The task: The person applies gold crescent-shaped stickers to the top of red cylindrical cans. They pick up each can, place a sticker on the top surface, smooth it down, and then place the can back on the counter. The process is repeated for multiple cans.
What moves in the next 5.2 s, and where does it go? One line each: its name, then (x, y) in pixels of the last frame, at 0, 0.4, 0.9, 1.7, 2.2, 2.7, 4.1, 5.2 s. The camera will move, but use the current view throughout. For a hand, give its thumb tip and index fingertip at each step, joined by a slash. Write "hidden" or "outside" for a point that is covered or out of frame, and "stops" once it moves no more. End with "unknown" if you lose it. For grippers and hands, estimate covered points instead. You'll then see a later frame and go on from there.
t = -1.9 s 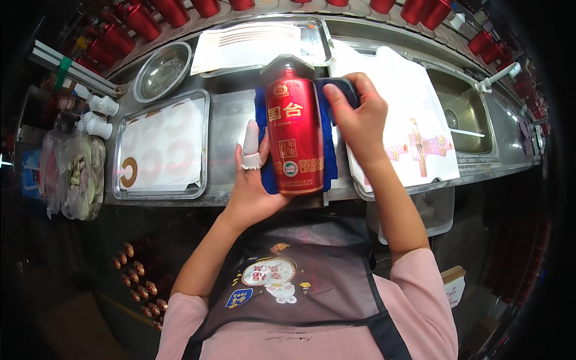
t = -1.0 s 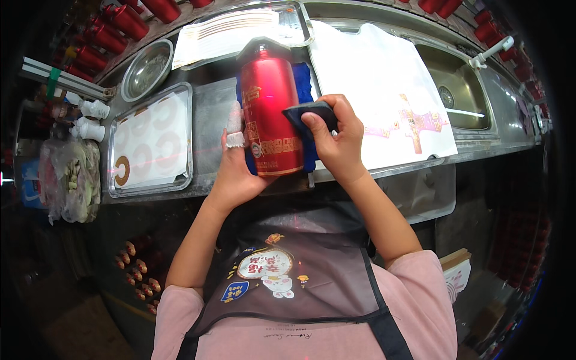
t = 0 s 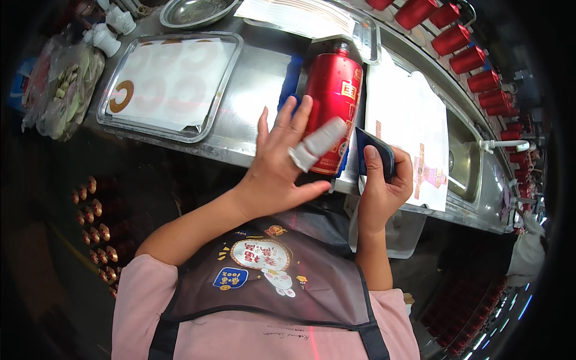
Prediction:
red bottle with gold lettering: (331, 108) (331, 110) (329, 110) (328, 107) (325, 106) (320, 105) (318, 106) (110, 183)
dark flat scraper: (374, 153) (365, 152) (372, 146) (316, 183) (335, 162) (341, 119) (368, 133) hidden
left hand: (322, 186)/(336, 129) (314, 180)/(314, 128) (313, 161)/(311, 114) (312, 164)/(308, 106) (306, 171)/(296, 104) (308, 178)/(288, 95) (323, 93)/(320, 64) (88, 175)/(87, 177)
right hand: (369, 147)/(375, 147) (356, 149)/(365, 147) (357, 141)/(370, 132) (319, 179)/(318, 173) (328, 172)/(337, 160) (329, 118)/(341, 110) (369, 123)/(373, 117) (218, 173)/(174, 135)

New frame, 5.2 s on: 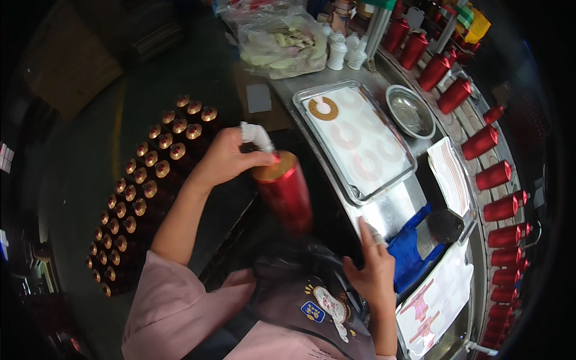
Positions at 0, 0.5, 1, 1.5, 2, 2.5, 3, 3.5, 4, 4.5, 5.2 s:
red bottle with gold lettering: (284, 191) (213, 129) (209, 127) hidden hidden hidden hidden hidden hidden hidden hidden
dark flat scraper: hidden (420, 315) (413, 308) (407, 301) (402, 295) (397, 289) (393, 286) (400, 281) (406, 275) (413, 268) (409, 272)
plain red bottle: (413, 50) (413, 50) (413, 50) (413, 50) (464, 104) (471, 116) (431, 133) (435, 196) (433, 206) (431, 188) (431, 188)
white backing sheet: (356, 139) (356, 139) (356, 139) (356, 139) (356, 139) (356, 139) (356, 139) (356, 139) (356, 139) (356, 139) (335, 129)
left hand: (271, 159)/(266, 158) (222, 123)/(214, 123) (217, 122)/(210, 120) (369, 100)/(374, 92) (475, 90)/(460, 64) (478, 98)/(474, 90) (419, 82)/(428, 91) (428, 176)/(435, 172) (416, 227)/(430, 174) (350, 176)/(367, 157) (356, 175)/(369, 162)
right hand: (351, 263)/(361, 222) (427, 297)/(452, 271) (422, 284)/(441, 265) (404, 283)/(424, 265) (401, 289)/(415, 280) (407, 273)/(418, 263) (406, 267)/(418, 256) (408, 228)/(430, 206) (400, 215)/(418, 190) (417, 245)/(436, 225) (414, 248)/(429, 228)

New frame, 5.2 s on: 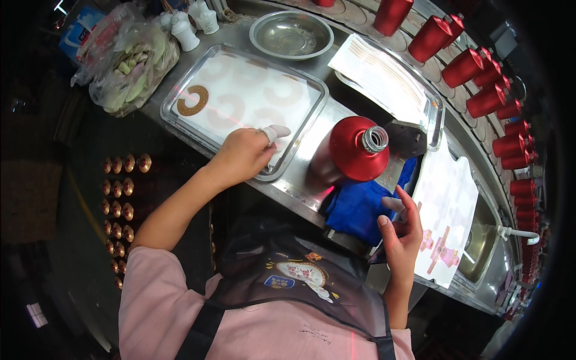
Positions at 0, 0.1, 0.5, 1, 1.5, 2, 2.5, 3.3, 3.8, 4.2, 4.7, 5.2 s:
dark flat scraper: (378, 253) (381, 252) (387, 238) (426, 202) (462, 158) (469, 244) (462, 271) (413, 325) (434, 316) (378, 296) (368, 291) (372, 245)
white backing sheet: (245, 103) (245, 101) (245, 61) (260, 7) (524, 129) (520, 244) (503, 266) (427, 323) hidden hidden hidden hidden
gold crescent sticker: (193, 100) (193, 100) hidden hidden hidden (503, 174) (467, 178) (411, 138) (448, 216) (388, 247) (366, 248) (360, 198)
left hand: (273, 150)/(284, 129) (267, 131)/(274, 114) (224, 35)/(225, 21) unknown
right hand: (380, 220)/(399, 188) (383, 218)/(402, 186) (390, 203)/(406, 174) (386, 105)/(415, 63) (481, 121)/(466, 109) (510, 215)/(495, 210) (498, 243)/(483, 251) (429, 318)/(424, 319) (454, 294)/(449, 288) (395, 260)/(379, 235) (372, 257)/(376, 250) (381, 196)/(396, 159)

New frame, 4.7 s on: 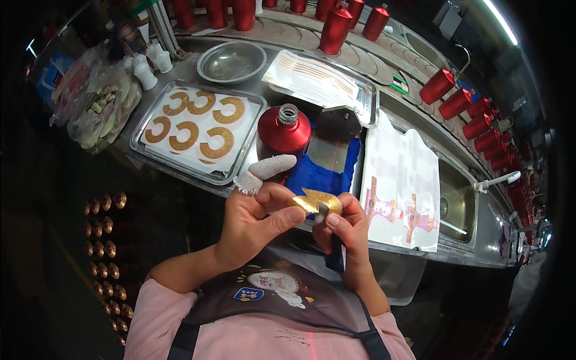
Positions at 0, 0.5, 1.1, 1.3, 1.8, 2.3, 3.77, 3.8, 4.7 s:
dark flat scraper: (336, 252) (325, 205) (320, 170) (318, 160) hidden hidden hidden hidden hidden
plain red bottle: (283, 137) (283, 137) (283, 137) (283, 137) (285, 138) (278, 131) (272, 132) (272, 132) hidden
gold crescent sticker: (317, 203) (301, 155) (291, 138) (290, 134) (292, 136) (283, 127) (281, 131) stops
left hand: (294, 214)/(288, 163) (271, 160)/(262, 140) (253, 136)/(241, 110) (266, 125)/(254, 94) (278, 154)/(263, 115) (271, 138)/(262, 109) (265, 134)/(259, 108) (264, 133)/(259, 108) unknown
right hand: (328, 216)/(332, 211) (320, 157)/(327, 126) (315, 127)/(323, 95) (320, 113)/(331, 84) (295, 138)/(322, 95) (284, 136)/(312, 89) (285, 135)/(307, 92) stops

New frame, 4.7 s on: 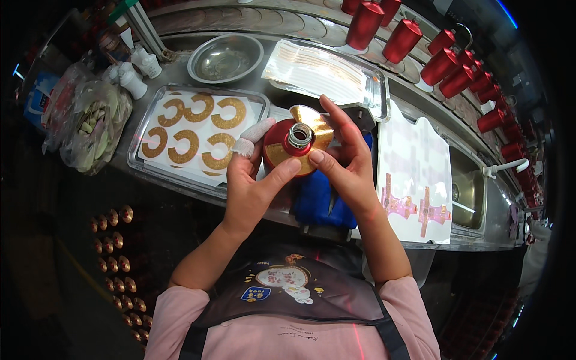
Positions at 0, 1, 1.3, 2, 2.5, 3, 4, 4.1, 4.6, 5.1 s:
dark flat scraper: hidden hidden hidden hidden hidden hidden (333, 174) (336, 188) (327, 204) (317, 216)
plain red bottle: hidden (290, 149) (287, 152) (287, 152) (287, 152) (287, 162) (284, 166) (285, 166) (281, 168) (277, 170)
gold crescent sticker: (302, 148) (301, 147) (300, 147) (296, 147) (297, 143) (288, 157) (286, 166) (286, 165) (282, 167) (278, 167)
right hand: (311, 155)/(326, 101) (310, 147)/(323, 99) (304, 157)/(322, 100) (310, 144)/(319, 99) (307, 135)/(309, 92) (304, 144)/(305, 98) (323, 129)/(327, 98) (324, 139)/(318, 114) (305, 160)/(297, 138) (290, 172)/(298, 151)

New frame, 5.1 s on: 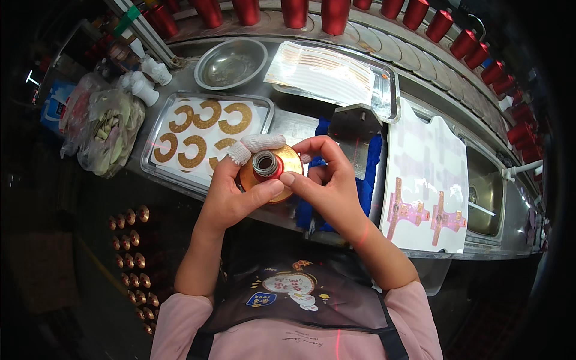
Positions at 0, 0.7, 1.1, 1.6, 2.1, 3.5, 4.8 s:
dark flat scraper: (313, 222) (317, 221) (309, 219) (315, 221) (310, 216) (325, 180) (281, 216)
plain red bottle: (270, 175) (271, 173) (270, 173) (270, 173) (270, 172) (276, 174) (284, 173)
gold crescent sticker: (272, 173) (272, 173) (271, 175) (272, 174) (271, 172) (277, 172) (286, 170)
left hand: (280, 188)/(279, 142) (272, 186)/(281, 142) (273, 187)/(277, 141) (271, 187)/(276, 142) (274, 184)/(278, 141) (288, 207)/(278, 141) (313, 184)/(260, 150)
right hand: (285, 177)/(295, 156) (291, 176)/(297, 156) (285, 165)/(292, 155) (291, 173)/(297, 154) (290, 162)/(293, 154) (322, 184)/(319, 170) (298, 218)/(282, 213)

